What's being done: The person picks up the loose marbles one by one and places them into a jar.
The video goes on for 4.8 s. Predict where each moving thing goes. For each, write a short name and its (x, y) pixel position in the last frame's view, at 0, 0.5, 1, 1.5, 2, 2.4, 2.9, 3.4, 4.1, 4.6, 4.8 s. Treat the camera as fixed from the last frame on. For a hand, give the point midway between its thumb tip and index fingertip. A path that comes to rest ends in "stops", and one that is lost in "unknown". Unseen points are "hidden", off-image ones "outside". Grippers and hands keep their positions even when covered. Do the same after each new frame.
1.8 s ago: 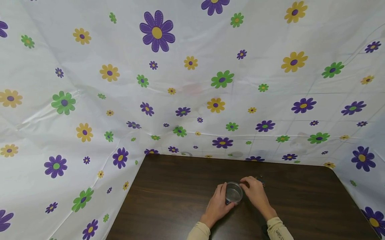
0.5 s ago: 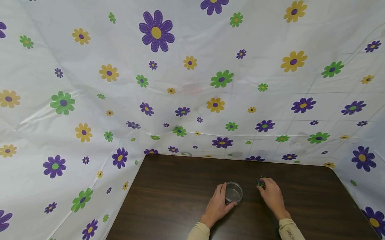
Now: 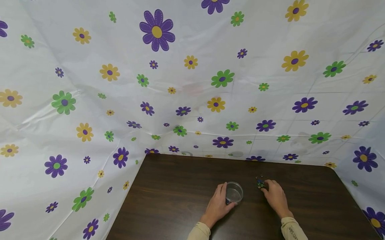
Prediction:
small reddish marble: hidden hidden (265, 187) (266, 188) (260, 183) (253, 180) (245, 180) (240, 181) (239, 188) (238, 193) (238, 193)
right hand: (267, 187) (267, 188) (268, 190) (269, 191) (262, 185) (257, 181) (249, 182) (243, 183) (247, 182) (251, 182) (255, 182)

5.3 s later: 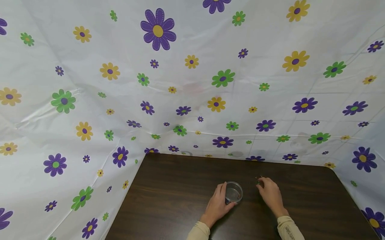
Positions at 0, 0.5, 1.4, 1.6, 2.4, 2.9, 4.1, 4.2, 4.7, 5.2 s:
dark green glass marble: hidden (261, 188) (260, 187) (260, 187) (243, 183) (240, 184) (236, 186) (236, 186) hidden hidden
right hand: (261, 185) (264, 188) (263, 190) (263, 189) (246, 184) (242, 187) (238, 189) (238, 189) (239, 188) (257, 184)

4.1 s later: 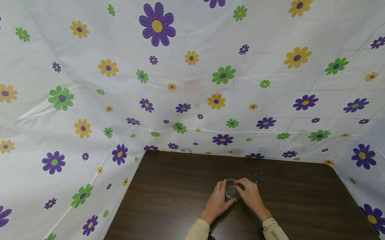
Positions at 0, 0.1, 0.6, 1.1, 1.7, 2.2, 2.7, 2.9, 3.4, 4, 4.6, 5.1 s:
dark glass marble: hidden hidden hidden hidden (262, 181) (262, 180) (262, 181) (262, 181) (261, 180) (256, 179) (240, 180) (236, 182)
right hand: (238, 186) (238, 186) (239, 186) (257, 181) (265, 183) (265, 181) (265, 183) (265, 184) (265, 183) (259, 181) (242, 181) (239, 183)

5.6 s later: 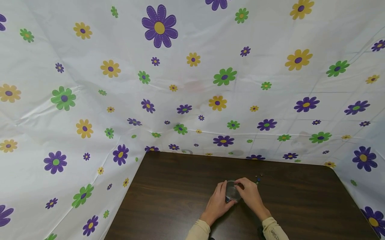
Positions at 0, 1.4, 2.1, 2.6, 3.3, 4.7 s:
right hand: (238, 186) (238, 186) (243, 183) (253, 183) (257, 185) (258, 190)

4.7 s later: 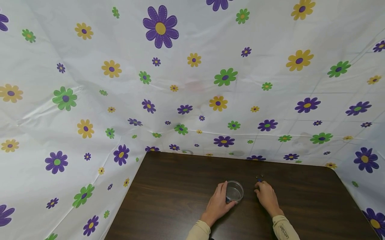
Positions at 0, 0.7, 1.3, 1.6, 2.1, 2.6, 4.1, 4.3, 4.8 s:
yellow marble: (256, 189) (252, 184) (245, 182) (240, 182) (239, 184) (239, 184) (237, 187) stops
green glass marble: hidden hidden hidden hidden (266, 196) (271, 199) (284, 205) stops
right hand: (259, 191) (255, 187) (248, 184) (243, 184) (242, 185) (241, 185) (241, 188) (244, 187) unknown

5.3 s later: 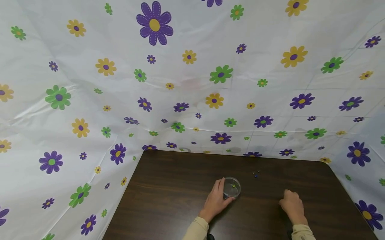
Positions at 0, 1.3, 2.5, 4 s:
green glass marble: (283, 199) (273, 192) (235, 181) (235, 188)
right hand: (287, 203) (276, 194) (237, 181) (253, 174)

